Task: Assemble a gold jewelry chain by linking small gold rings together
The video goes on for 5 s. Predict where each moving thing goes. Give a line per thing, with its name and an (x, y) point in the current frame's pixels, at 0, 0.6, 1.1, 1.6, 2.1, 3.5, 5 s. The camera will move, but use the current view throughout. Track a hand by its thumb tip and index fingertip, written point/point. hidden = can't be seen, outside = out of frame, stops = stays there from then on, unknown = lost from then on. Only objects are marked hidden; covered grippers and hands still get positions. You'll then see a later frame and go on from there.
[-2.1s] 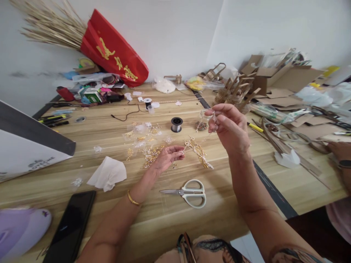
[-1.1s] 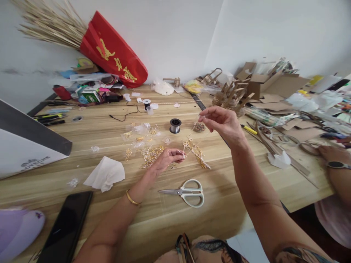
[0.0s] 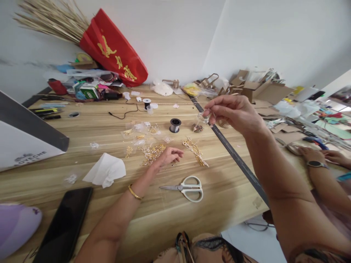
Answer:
pile of small gold rings: (154, 153) (154, 153) (154, 153) (154, 153) (154, 153) (161, 154) (158, 154)
left hand: (181, 157)/(184, 154) (188, 157)/(190, 159) (173, 144)/(174, 144) (170, 144)/(172, 143) (170, 142)/(171, 141) (161, 163)/(159, 151) (156, 171)/(150, 156)
right hand: (213, 109)/(208, 109) (198, 117)/(195, 112) (197, 108)/(197, 103) (206, 134)/(204, 130) (211, 162)/(210, 164) (160, 168)/(157, 150) (165, 172)/(163, 152)

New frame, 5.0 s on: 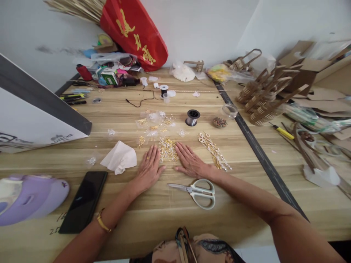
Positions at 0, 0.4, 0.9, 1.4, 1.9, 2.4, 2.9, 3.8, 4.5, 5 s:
gold and white linked chain: (214, 151) (214, 151) (214, 151) (214, 151) (214, 151) (214, 151) (212, 145) (215, 151) (217, 153) (230, 166)
pile of small gold rings: (168, 151) (168, 151) (167, 150) (167, 147) (166, 146) (168, 145) (169, 147) (166, 145) stops
left hand: (165, 166)/(161, 150) (167, 157)/(166, 144) (164, 156)/(164, 148) (165, 155)/(166, 151) (161, 156)/(164, 157) (166, 155)/(168, 154) (169, 149)/(171, 150) (182, 168)/(187, 157) (181, 167)/(184, 155) (181, 167)/(184, 152)
right hand: (175, 169)/(174, 148) (168, 161)/(168, 144) (172, 159)/(173, 152) (173, 157)/(172, 152) (174, 155)/(171, 155) (176, 163)/(172, 161) (213, 153)/(213, 147) (222, 160)/(223, 161) (226, 164)/(228, 167) (243, 181)/(239, 174)

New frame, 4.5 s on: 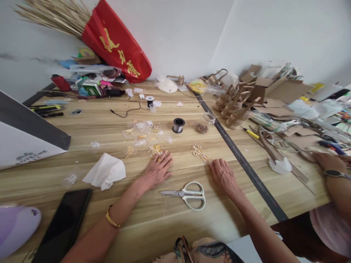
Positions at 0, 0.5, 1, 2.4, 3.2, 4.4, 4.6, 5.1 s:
gold and white linked chain: (203, 156) (214, 166) (216, 168) (218, 166) stops
white-handled scissors: (186, 195) (186, 195) (186, 195) (186, 195) (186, 195) (180, 187) (179, 193) (181, 203)
left hand: (172, 173)/(174, 160) (172, 173)/(173, 158) (172, 173)/(174, 159) (162, 158)/(159, 145) (158, 169)/(155, 153) (156, 167)/(155, 153) (160, 165)/(159, 151) (160, 159)/(160, 149)
right hand: (212, 165)/(213, 168) (226, 179)/(222, 173) (234, 187)/(230, 188) (158, 173)/(158, 146) (161, 175)/(164, 153) (175, 190)/(173, 183) (177, 198)/(173, 193) (169, 170)/(167, 167)

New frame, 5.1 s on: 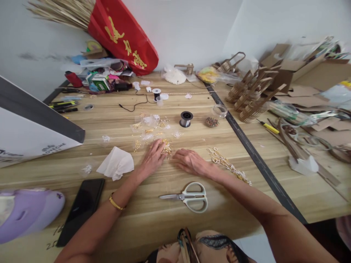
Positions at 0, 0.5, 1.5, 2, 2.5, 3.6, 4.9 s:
left hand: (166, 153)/(167, 144) (164, 149)/(165, 150) (169, 147)/(166, 137) (171, 152)/(170, 155) (173, 160)/(171, 162) (171, 161)/(170, 164) (167, 156)/(167, 157)
right hand: (175, 165)/(173, 162) (173, 144)/(170, 144) (174, 139)/(173, 141) (176, 155)/(175, 156) (178, 164)/(173, 157) (175, 164)/(173, 162) (179, 154)/(179, 156)

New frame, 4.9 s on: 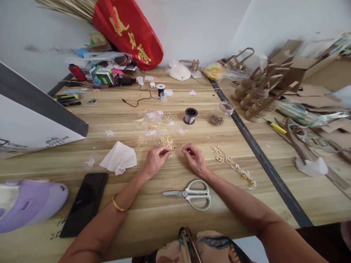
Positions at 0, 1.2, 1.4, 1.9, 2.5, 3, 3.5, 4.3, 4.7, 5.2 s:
left hand: (170, 152)/(171, 153) (169, 148)/(172, 149) (171, 153)/(171, 151) (167, 150)/(167, 152) (169, 149)/(170, 151) (168, 148)/(171, 146) (163, 145)/(166, 143) (166, 144)/(168, 141) (165, 144)/(169, 145) (163, 151)/(165, 148)
right hand: (183, 151)/(183, 152) (182, 152)/(181, 153) (181, 152)/(180, 154) (175, 146)/(174, 147) (176, 146)/(176, 147) (176, 146)/(176, 147) (176, 146)/(175, 148) (176, 145)/(176, 147) (177, 146)/(176, 147) (175, 149)/(174, 150)

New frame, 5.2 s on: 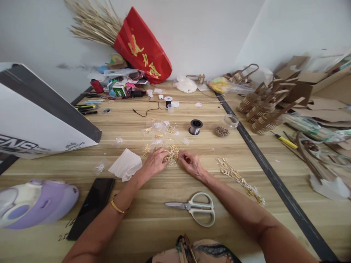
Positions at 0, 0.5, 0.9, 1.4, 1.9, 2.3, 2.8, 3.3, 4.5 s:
left hand: (168, 161)/(170, 158) (168, 154)/(170, 156) (172, 158)/(172, 157) (168, 153)/(169, 154) (167, 155)/(168, 153) (164, 155)/(168, 156) (162, 158)/(164, 160) (157, 154)/(160, 156) (165, 174)/(168, 167)
right hand: (180, 159)/(179, 160) (179, 160)/(177, 161) (180, 158)/(179, 158) (180, 157)/(179, 158) (180, 158)/(179, 158) (180, 158)/(179, 159) (180, 158)/(179, 159) (180, 158)/(179, 159) (175, 165)/(172, 165)

